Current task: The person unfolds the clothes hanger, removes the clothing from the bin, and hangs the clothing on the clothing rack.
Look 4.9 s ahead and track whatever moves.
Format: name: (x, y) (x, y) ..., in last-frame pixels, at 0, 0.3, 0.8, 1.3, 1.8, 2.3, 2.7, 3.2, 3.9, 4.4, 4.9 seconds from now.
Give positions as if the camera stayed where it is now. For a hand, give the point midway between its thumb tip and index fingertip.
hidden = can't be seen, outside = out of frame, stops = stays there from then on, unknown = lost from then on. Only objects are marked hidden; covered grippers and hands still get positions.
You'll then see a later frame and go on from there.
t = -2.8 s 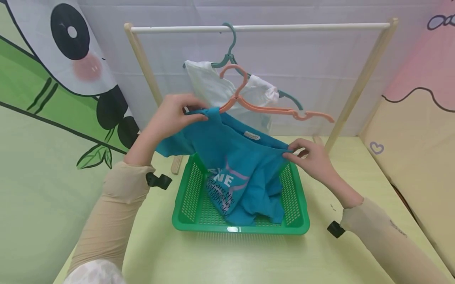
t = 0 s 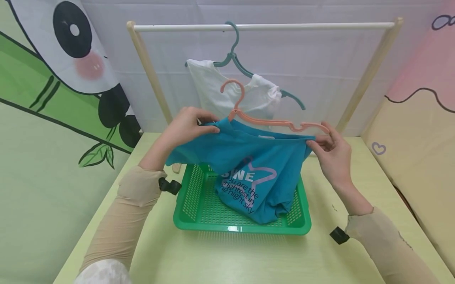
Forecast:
orange plastic hanger: (235, 111) (230, 112) (230, 112) (224, 113) (222, 112) (218, 117) (218, 117) (217, 116) (224, 116) (230, 117) (234, 118)
left hand: (214, 127) (216, 125) (217, 124) (213, 123) (210, 124) (205, 127) (205, 128) (205, 128) (211, 128) (216, 128) (219, 129)
right hand: (308, 130) (304, 132) (303, 133) (302, 141) (302, 146) (307, 145) (312, 145) (314, 142) (308, 133) (301, 124) (287, 110)

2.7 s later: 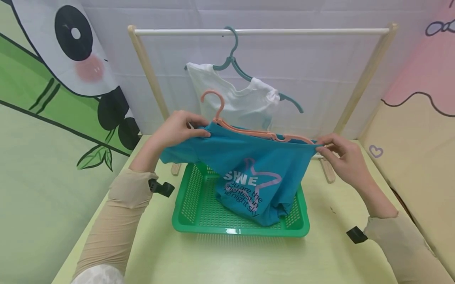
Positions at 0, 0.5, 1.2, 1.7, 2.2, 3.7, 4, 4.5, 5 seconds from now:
teal printed T-shirt: (248, 166) (249, 166) (249, 165) (250, 164) (250, 163) (247, 165) (247, 165) (249, 164) (255, 161)
orange plastic hanger: (217, 119) (216, 119) (223, 119) (229, 119) (233, 121) (235, 115) (238, 117) (250, 111) (265, 106)
left hand: (205, 130) (204, 130) (210, 130) (216, 130) (218, 131) (219, 125) (221, 129) (218, 126) (217, 121)
right hand: (310, 147) (312, 145) (306, 135) (299, 126) (285, 112) (263, 131) (263, 135) (278, 127) (293, 124)

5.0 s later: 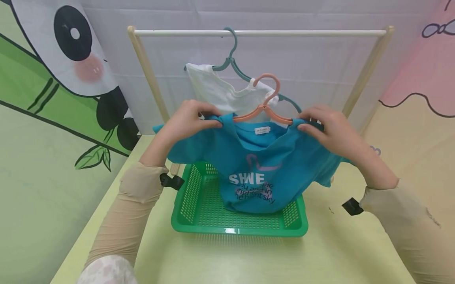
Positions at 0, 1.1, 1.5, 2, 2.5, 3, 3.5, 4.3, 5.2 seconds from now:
teal printed T-shirt: (255, 161) (266, 159) (268, 158) (271, 155) (272, 154) (272, 150) stops
orange plastic hanger: (264, 106) (284, 98) (287, 95) (294, 90) (296, 89) (306, 83) (303, 79) stops
left hand: (216, 122) (205, 116) (201, 114) (191, 113) (178, 112) (163, 111) (168, 117) (157, 121) (148, 105)
right hand: (291, 124) (309, 119) (313, 117) (320, 113) (321, 112) (330, 109) (330, 105) stops

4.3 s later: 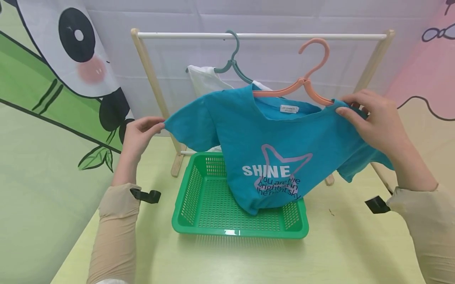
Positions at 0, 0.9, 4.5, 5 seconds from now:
left hand: (159, 122) (150, 106) (156, 101) (156, 101)

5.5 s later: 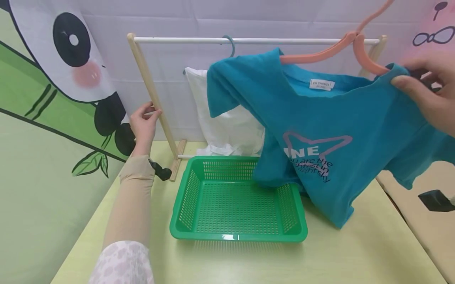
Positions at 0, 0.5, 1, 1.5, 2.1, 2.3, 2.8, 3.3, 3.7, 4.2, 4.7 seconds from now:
teal printed T-shirt: hidden (302, 170) (315, 181) (331, 179) (349, 172) (350, 165) (343, 149) (323, 145) (315, 141) (304, 137) (300, 138)
orange plastic hanger: hidden (322, 105) (327, 126) (348, 126) (375, 110) (379, 102) (365, 81) (337, 72) (315, 62) (302, 58) (298, 67)

